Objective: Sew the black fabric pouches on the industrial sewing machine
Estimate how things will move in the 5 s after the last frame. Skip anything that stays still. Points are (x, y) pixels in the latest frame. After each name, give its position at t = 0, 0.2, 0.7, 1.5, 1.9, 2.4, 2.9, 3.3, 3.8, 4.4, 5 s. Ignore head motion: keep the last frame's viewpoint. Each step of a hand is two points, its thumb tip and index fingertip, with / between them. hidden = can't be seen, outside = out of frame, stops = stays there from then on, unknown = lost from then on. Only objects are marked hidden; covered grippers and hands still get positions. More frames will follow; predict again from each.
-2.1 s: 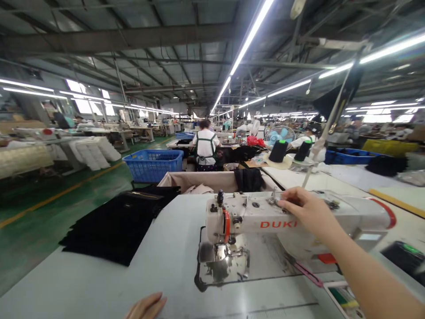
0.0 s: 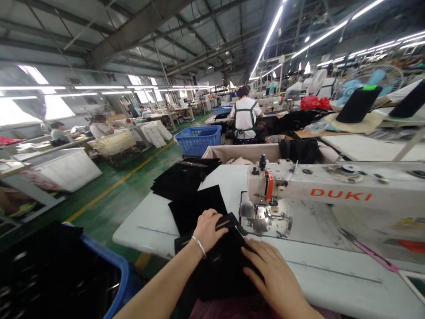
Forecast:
black fabric zipper pouch: (214, 248) (221, 254) (239, 269) (247, 264) (244, 270) (224, 277) (224, 229) (237, 229) (235, 225) stops
left hand: (226, 231)/(225, 220) (231, 236)/(232, 236) (234, 249)/(234, 244) (231, 257)/(234, 255) (232, 256)/(232, 255) (232, 249)/(230, 250) (243, 209)/(242, 205) (252, 219)/(257, 215) (252, 219)/(259, 217) (251, 218)/(258, 215) (255, 225)/(260, 217)
right hand: (249, 270)/(242, 252) (253, 258)/(249, 252) (261, 266)/(255, 261) (261, 272)/(256, 274) (259, 265)/(258, 267) (249, 280)/(245, 289) (250, 233)/(243, 231) (265, 237)/(255, 231) stops

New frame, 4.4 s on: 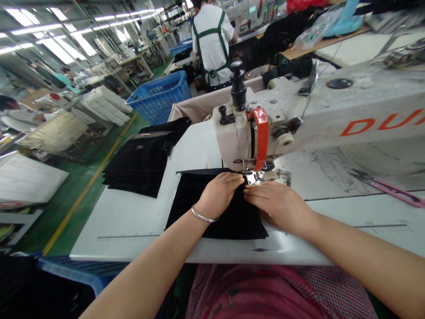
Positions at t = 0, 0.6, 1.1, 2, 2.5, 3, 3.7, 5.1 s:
black fabric zipper pouch: (214, 206) (215, 206) (215, 203) (215, 202) (215, 201) (216, 201) (213, 202) (206, 161)
left hand: (238, 187)/(246, 181) (244, 196)/(249, 183) (217, 204)/(220, 197) (234, 228)/(245, 226) (243, 234)/(253, 226) (250, 248)/(261, 239) (253, 228)/(260, 220) (238, 188)/(246, 186)
right hand: (257, 204)/(243, 201) (259, 204)/(244, 202) (263, 184)/(265, 180) (262, 244)/(260, 248) (271, 252)/(258, 245) (274, 258)/(263, 253) (274, 258)/(258, 244) (257, 203)/(248, 189)

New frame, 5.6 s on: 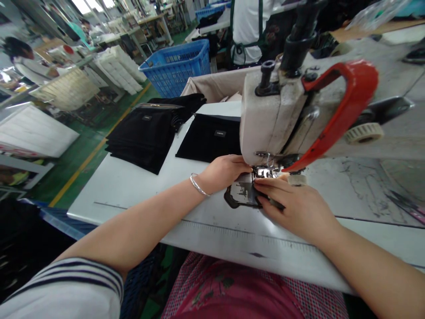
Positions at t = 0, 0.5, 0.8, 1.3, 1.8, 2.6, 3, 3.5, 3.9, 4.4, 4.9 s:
black fabric zipper pouch: (216, 142) (217, 198) (218, 248) (223, 247) (222, 245) (230, 229) (225, 223) (222, 228) (222, 221) stops
right hand: (263, 198)/(256, 189) (280, 191)/(279, 185) (279, 182)/(280, 182) (272, 207)/(256, 203) (262, 216)/(256, 209) (263, 217)/(259, 209) (260, 213)/(265, 187) (251, 291)/(257, 300) (253, 305)/(252, 293) (255, 297)/(258, 309) (258, 311)/(260, 311)

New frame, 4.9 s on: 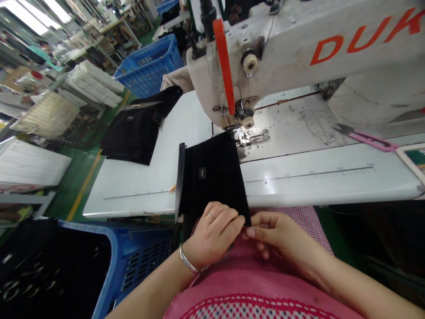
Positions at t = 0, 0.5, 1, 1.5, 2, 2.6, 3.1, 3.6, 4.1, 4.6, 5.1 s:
black fabric zipper pouch: (212, 180) (211, 177) (209, 165) (208, 147) (205, 131) (200, 117) (195, 123) (216, 191) (207, 175) (207, 168) (205, 168)
left hand: (238, 226)/(246, 220) (236, 217)/(248, 201) (237, 212)/(245, 202) (232, 183)/(240, 179) (228, 159)/(235, 157) (226, 139)/(232, 140) (218, 143)/(226, 140) (228, 165)/(237, 151) (228, 165)/(235, 150) (242, 197)/(243, 176) (242, 195)/(244, 177)
right hand: (245, 229)/(250, 234) (261, 228)/(248, 223) (254, 208)/(241, 204) (253, 187)/(239, 180) (244, 164)/(237, 159) (244, 151)/(239, 149) (252, 145)/(251, 143) (248, 153)/(241, 152) (257, 170)/(254, 175) (264, 183)/(266, 191) (250, 166)/(240, 169)

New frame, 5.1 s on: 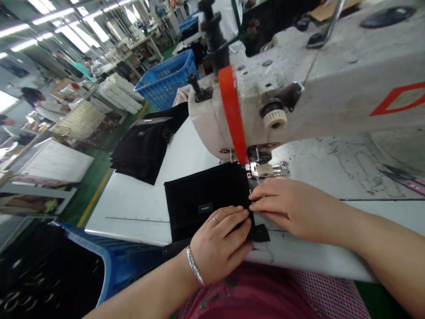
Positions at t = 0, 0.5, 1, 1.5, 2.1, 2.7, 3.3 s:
black fabric zipper pouch: (209, 204) (206, 178) (203, 164) (202, 161) (201, 161) (201, 158) (197, 162)
left hand: (252, 247)/(255, 222) (242, 210)/(248, 197) (241, 188)/(245, 176) (238, 183)/(242, 181) (243, 180)/(245, 180) (242, 174)/(242, 173) (238, 175)/(241, 175)
right hand: (263, 210)/(250, 211) (263, 198)/(246, 195) (261, 189)/(249, 178) (263, 177)/(273, 184) (257, 185)/(251, 184) (259, 181)/(252, 178) (257, 179)/(249, 179)

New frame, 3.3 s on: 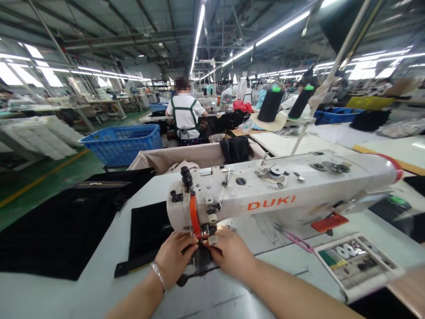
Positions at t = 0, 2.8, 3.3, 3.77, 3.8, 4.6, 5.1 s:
black fabric zipper pouch: (70, 217) (72, 218) outside outside outside outside outside
left hand: (195, 244)/(197, 243) (86, 222)/(78, 225) (157, 306)/(148, 270) outside outside outside outside

